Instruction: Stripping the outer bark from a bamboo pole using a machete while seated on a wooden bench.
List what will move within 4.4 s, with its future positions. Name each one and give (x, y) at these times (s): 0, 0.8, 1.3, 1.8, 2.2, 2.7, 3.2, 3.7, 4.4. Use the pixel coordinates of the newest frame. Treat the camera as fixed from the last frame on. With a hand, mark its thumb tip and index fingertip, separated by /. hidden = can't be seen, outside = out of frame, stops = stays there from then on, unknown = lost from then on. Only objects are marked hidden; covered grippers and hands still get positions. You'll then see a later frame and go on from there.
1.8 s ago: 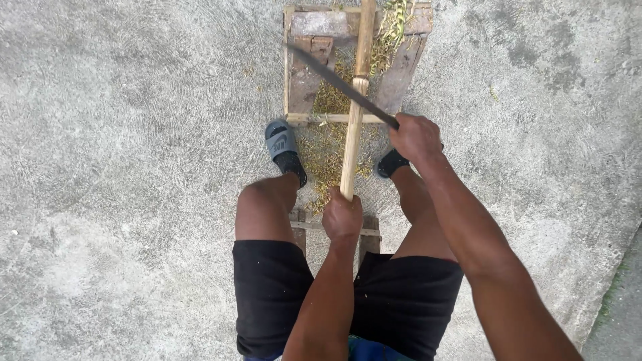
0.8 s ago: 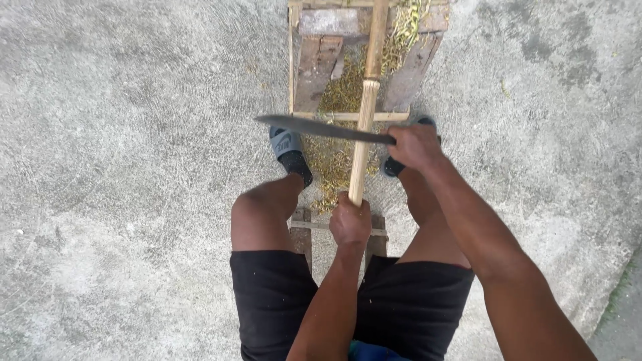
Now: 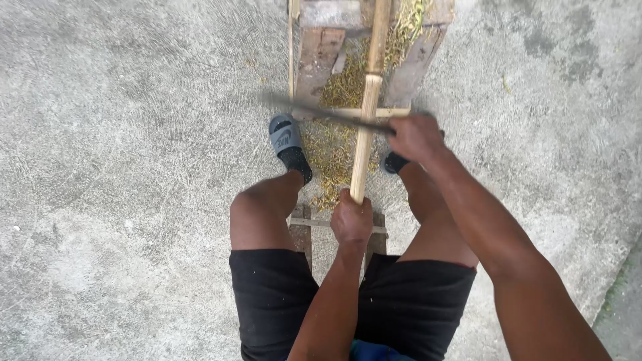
machete: (346, 119) (362, 76) (383, 78) (343, 150) (386, 69) (338, 156) (361, 98) (359, 80) (347, 114)
right hand: (395, 126)/(397, 126) (394, 128)/(396, 131) (398, 128)/(399, 130) (393, 138)/(392, 135) (399, 117)/(401, 121) (387, 151)/(387, 149) (399, 131)/(402, 134) (393, 126)/(398, 130) (391, 145)/(395, 143)

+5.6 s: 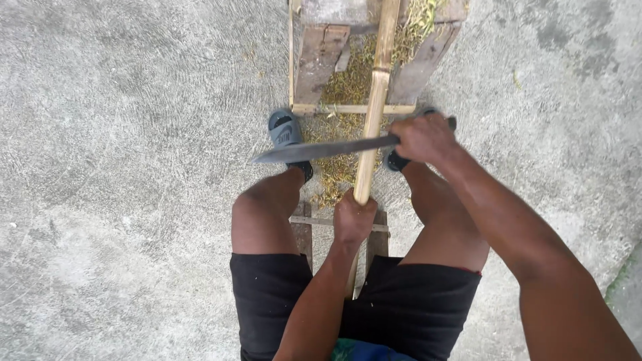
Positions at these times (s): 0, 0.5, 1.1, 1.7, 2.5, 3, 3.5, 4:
machete: (349, 146) (379, 76) (345, 121) (347, 138) (346, 137) (373, 57) (355, 81) (375, 66)
bamboo pole: (370, 132) (370, 138) (367, 142) (364, 149) (355, 147) (360, 135) (360, 144) (358, 147)
left hand: (369, 200)/(364, 199) (369, 199)/(361, 197) (369, 205)/(365, 193) (367, 207)/(363, 198) (369, 197)/(361, 199) (370, 198)/(359, 198) (374, 176)/(368, 178) (378, 167)/(371, 175)
right hand: (400, 136)/(394, 131) (408, 105)/(413, 110) (398, 117)/(402, 122) (396, 122)/(404, 125) (393, 139)/(389, 134) (400, 100)/(407, 104) (390, 129)/(406, 114) (403, 112)/(408, 118)

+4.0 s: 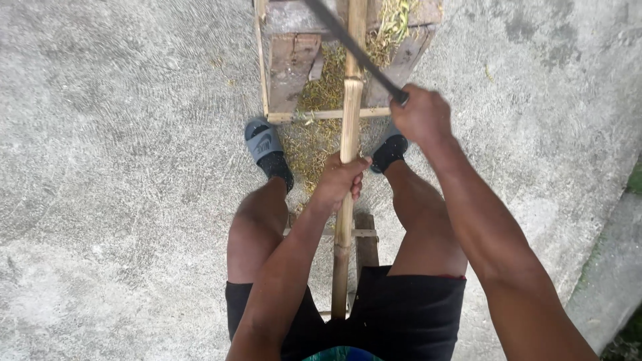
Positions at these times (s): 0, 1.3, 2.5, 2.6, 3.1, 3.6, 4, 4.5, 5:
machete: (361, 55) (325, 118) (332, 105) (321, 171) (324, 159) (333, 149) (366, 90) (372, 69) (369, 89)
bamboo pole: (350, 140) (351, 136) (350, 135) (350, 137) (353, 130) (358, 129) (362, 135) stops
left hand: (372, 160)/(365, 169) (363, 147)/(348, 141) (358, 192)/(351, 189) (358, 194)/(352, 190) (360, 188)/(349, 186) (365, 186)/(353, 182) (381, 175)/(345, 148) (356, 72)/(338, 52) (355, 93)/(335, 79)
right hand: (393, 102)/(398, 107) (383, 131)/(381, 123) (385, 136)/(387, 134) (381, 154)/(381, 151) (381, 159)/(384, 153) (382, 157)/(378, 146) (405, 100)/(408, 101) (400, 85)/(408, 85) (392, 100)/(401, 104)

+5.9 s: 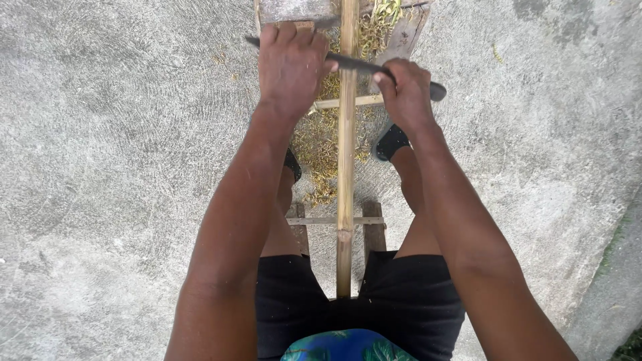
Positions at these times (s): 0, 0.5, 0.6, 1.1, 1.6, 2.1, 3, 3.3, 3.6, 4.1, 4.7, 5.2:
machete: (347, 62) (339, 100) (340, 133) (329, 143) (330, 131) (316, 98) (327, 60) (351, 35) (348, 34) (353, 31) (332, 121) (331, 95)
left hand: (336, 66)/(315, 56) (312, 100)/(292, 95) (308, 138)/(291, 129) (296, 134)/(298, 118) (301, 117)/(295, 110) (353, 145)/(342, 154) (354, 148)/(344, 154) (356, 150)/(347, 157) (354, 153)/(345, 157) (356, 157)/(346, 159) (359, 158)/(349, 157) (361, 155)/(352, 157)
right hand: (374, 74)/(381, 82) (365, 102)/(375, 109) (364, 132)/(372, 136) (365, 145)/(382, 149) (364, 131)/(383, 147) (353, 130)/(373, 126) (361, 83)/(383, 93) (376, 72)/(394, 88) (374, 81)/(386, 100) (384, 82)/(398, 105) (363, 139)/(391, 136) (368, 103)/(394, 112)

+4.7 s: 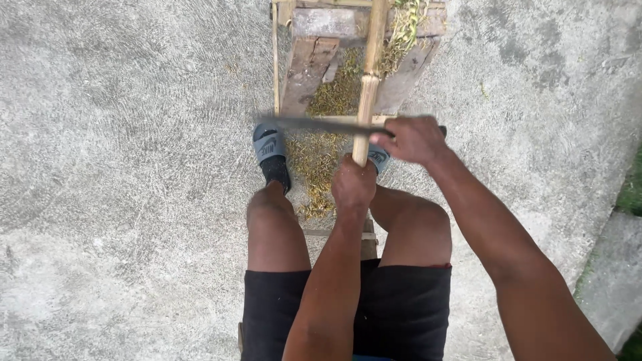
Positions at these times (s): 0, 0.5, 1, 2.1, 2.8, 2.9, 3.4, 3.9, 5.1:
machete: (343, 127) (344, 103) (386, 51) (332, 142) (325, 145) (342, 91) (324, 122) (336, 77) (339, 76)
bamboo pole: (362, 140) (362, 139) (363, 136) (356, 130) (350, 132) (349, 138) (351, 140) (351, 138) (356, 135)
left hand: (368, 161)/(356, 161) (369, 159)/(359, 162) (370, 159)/(357, 164) (362, 165)/(353, 167) (360, 163)/(344, 162) (357, 166)/(343, 165) (359, 171)/(347, 164) (359, 171)/(348, 166) (363, 169)/(353, 164)
right hand: (372, 145)/(396, 145) (379, 113)/(399, 123) (395, 95)/(404, 111) (362, 152)/(387, 151) (357, 153)/(375, 152) (367, 126)/(379, 130) (363, 121)/(380, 129) (369, 102)/(384, 116) (376, 105)/(395, 119)

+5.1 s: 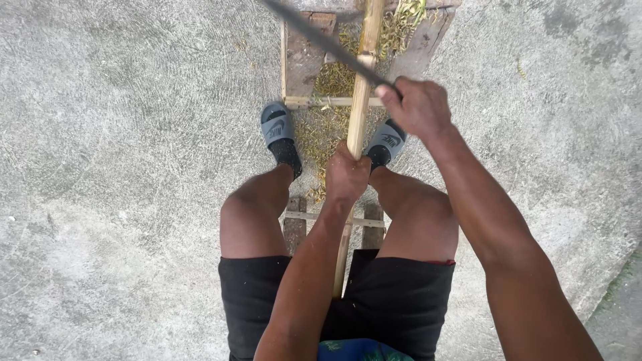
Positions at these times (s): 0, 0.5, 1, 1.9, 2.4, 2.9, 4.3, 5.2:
machete: (341, 54) (332, 121) (346, 81) (341, 116) (344, 110) (375, 42) (357, 51) (340, 79)
left hand: (362, 157)/(354, 151) (366, 155)/(365, 167) (362, 151)/(353, 148) stops
right hand: (380, 88)/(402, 104) (367, 133)/(393, 136) (375, 111)/(399, 116) (375, 117)/(402, 122) (374, 123)/(399, 128) (391, 77)/(415, 96) (386, 97)/(411, 104) (372, 117)/(394, 122)

